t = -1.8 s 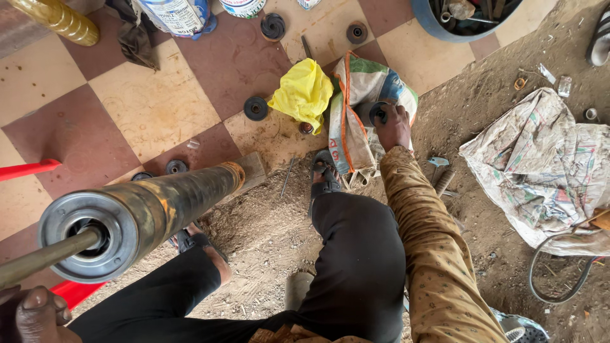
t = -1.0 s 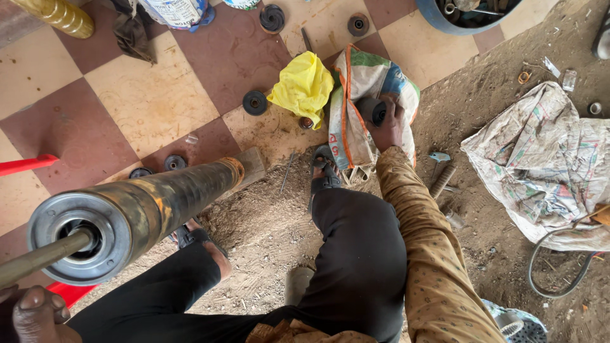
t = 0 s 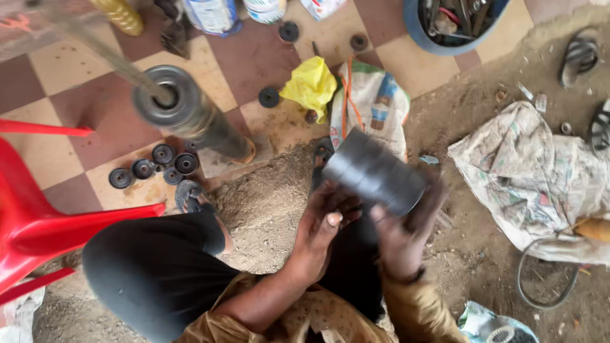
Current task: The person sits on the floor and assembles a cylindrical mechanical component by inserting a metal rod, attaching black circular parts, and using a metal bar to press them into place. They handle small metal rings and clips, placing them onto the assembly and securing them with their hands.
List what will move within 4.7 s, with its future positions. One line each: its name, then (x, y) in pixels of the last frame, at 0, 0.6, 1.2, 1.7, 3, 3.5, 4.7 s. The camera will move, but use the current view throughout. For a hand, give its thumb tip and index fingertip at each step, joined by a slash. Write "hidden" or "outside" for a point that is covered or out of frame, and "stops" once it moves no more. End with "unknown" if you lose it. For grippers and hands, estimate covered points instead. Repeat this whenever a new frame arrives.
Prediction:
stack of black cylindrical parts: (375, 173) (263, 337) (241, 315) (262, 312) (283, 152) (275, 133) (269, 133)
black round housing with metal rim: hidden hidden hidden hidden (249, 263) (252, 249) (211, 220)
left hand: (329, 221)/(330, 191) (255, 338)/(263, 303) (193, 326)/(234, 312) outside/(240, 308) (249, 270)/(253, 243) (249, 252)/(253, 234) (181, 227)/(199, 203)
right hand: (371, 208)/(421, 169) (256, 292)/(240, 293) (237, 300)/(231, 283) (273, 321)/(263, 279) (301, 127)/(285, 132) (281, 103)/(275, 118) (228, 233)/(235, 221)

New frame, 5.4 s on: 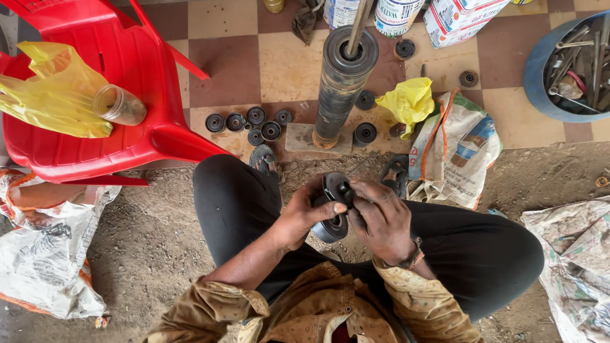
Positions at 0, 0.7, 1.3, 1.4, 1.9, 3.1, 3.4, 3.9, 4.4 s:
black round housing with metal rim: (329, 223) (351, 113) hidden hidden hidden hidden hidden hidden (386, 181)
black impeller disc: (337, 190) (440, 83) outside outside outside outside outside (354, 47) (354, 47)
left hand: (337, 205)/(340, 180) (361, 141)/(341, 72) (348, 86)/(317, 18) (351, 85)/(321, 21) (354, 87)/(328, 31) (355, 88)/(328, 31) (354, 88)/(327, 31) (351, 91)/(313, 27) (381, 209)/(398, 149)
right hand: (352, 204)/(359, 202) (447, 97)/(435, 72) outside outside outside outside outside outside (370, 158)/(357, 158)

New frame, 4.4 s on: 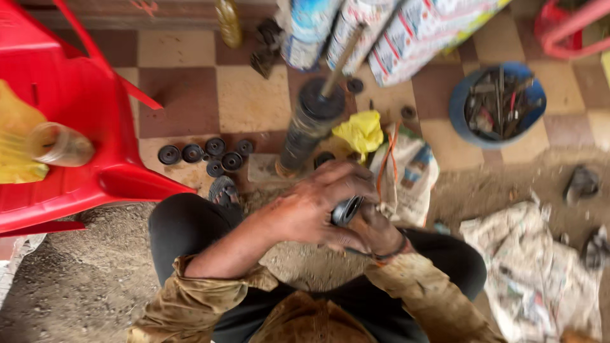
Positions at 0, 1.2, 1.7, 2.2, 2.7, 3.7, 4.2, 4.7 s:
black round housing with metal rim: (347, 210) hidden (399, 185) stops
long metal pump cylinder with shaft: (307, 129) (341, 117) (335, 112) (331, 117) (324, 129) (319, 132) stops
thin metal bar: hidden hidden hidden (338, 188) (337, 177) (336, 132) (333, 128) (322, 141)
left hand: (357, 248)/(368, 193) (340, 108)/(331, 99) (324, 111)/(323, 96) (316, 109)/(314, 92) (320, 106)/(310, 92) (320, 102)/(308, 87) stops
right hand: (338, 195)/(326, 195) (323, 183)/(327, 191) (321, 176)/(329, 188) (324, 183)/(320, 192) (347, 168)/(346, 171) (337, 150)/(332, 151) (330, 147)/(324, 147) (327, 145)/(322, 147)

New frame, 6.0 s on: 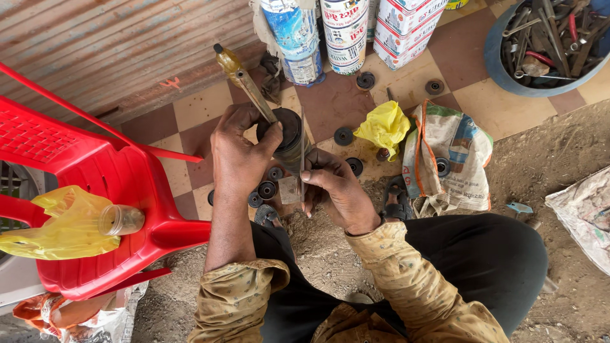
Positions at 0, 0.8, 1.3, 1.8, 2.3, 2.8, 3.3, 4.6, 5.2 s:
long metal pump cylinder with shaft: (293, 154) (293, 154) (300, 159) (297, 158) (293, 160) (305, 158) (301, 164) stops
thin metal bar: (302, 157) (296, 161) (347, 152) (370, 145) (372, 160) (371, 152) (371, 150) (378, 142) (380, 140)
left hand: (277, 128)/(268, 119) (279, 129)/(270, 119) (278, 131)/(268, 118) (276, 137)/(268, 123) (271, 137)/(256, 121) (269, 143)/(255, 131) (249, 155)/(238, 139) (245, 149)/(236, 133) (242, 151)/(234, 133)
right hand: (307, 174)/(303, 173) (301, 173)/(298, 175) (343, 167)/(341, 169) (366, 162)/(362, 163) (388, 154)/(378, 158) (387, 155)/(376, 157) (380, 148)/(373, 152) (384, 142)/(381, 144) (386, 141)/(382, 144)

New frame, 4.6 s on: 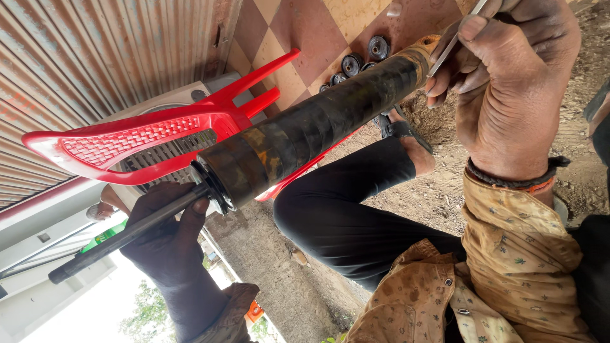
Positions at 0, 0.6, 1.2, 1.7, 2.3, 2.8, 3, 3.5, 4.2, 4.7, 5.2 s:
long metal pump cylinder with shaft: (315, 127) (314, 126) (314, 127) (301, 133) (295, 122) stops
thin metal bar: (456, 40) (456, 40) (454, 41) outside (497, 56) (493, 84) hidden hidden hidden hidden hidden
clear plastic jar of metal rings: (241, 170) (241, 170) (241, 170) (241, 170) (241, 170) (241, 170) (241, 170) (240, 171) (288, 222) (314, 228) (323, 224)
left hand: (201, 199)/(181, 189) (202, 199)/(181, 188) (201, 198)/(182, 190) (206, 211)/(168, 188) (263, 219)/(254, 214) (289, 229)/(276, 227) (281, 226)/(270, 223) (219, 173)/(208, 189) (281, 238)/(235, 251) (308, 244)/(260, 250) (321, 246)/(271, 242)
right hand: (478, 30)/(466, 44) (479, 33)/(467, 45) (476, 29)/(466, 44) (493, 17)/(492, 9) (490, 64)/(486, 70) (459, 78)/(456, 75) (442, 97)/(449, 88) (419, 112)/(422, 101) (363, 156)/(363, 148) (281, 276)/(271, 264) (290, 254)/(290, 257)

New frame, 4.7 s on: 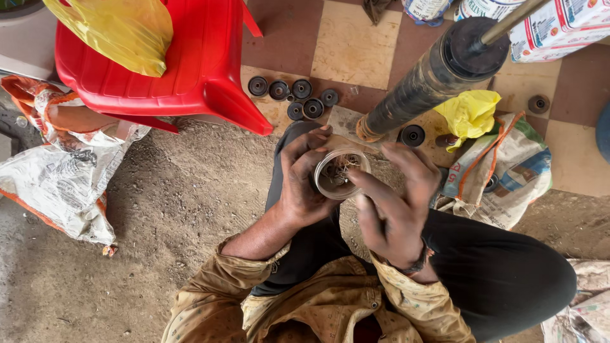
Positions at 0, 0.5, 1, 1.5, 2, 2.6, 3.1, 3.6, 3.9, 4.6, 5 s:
clear plastic jar of metal rings: (341, 174) (340, 179) (335, 181) (335, 182) (340, 181) (346, 168) (349, 165) (350, 164) (311, 136) (170, 48) (165, 47)
small metal ring: hidden hidden hidden hidden hidden hidden (359, 166) (392, 164) (413, 163) (400, 167) (399, 170)
left hand: (357, 182)/(325, 151) (355, 193)/(334, 154) (358, 192)/(336, 158) (357, 194)/(340, 158) (358, 192)/(340, 156) (360, 183)/(330, 143) (359, 184)/(326, 140) (357, 183)/(323, 138) (331, 159)/(284, 116) (189, 37)/(132, 33) (189, 40)/(124, 34)
right hand: (362, 191)/(357, 172) (339, 181)/(354, 181) (334, 186)/(352, 184) (338, 187)/(354, 185) (341, 189)/(350, 183) (368, 171)/(363, 164) (359, 170)/(368, 165) (369, 175)/(376, 170) (418, 176)/(411, 170) (406, 177)/(401, 173) (404, 178)/(398, 174)

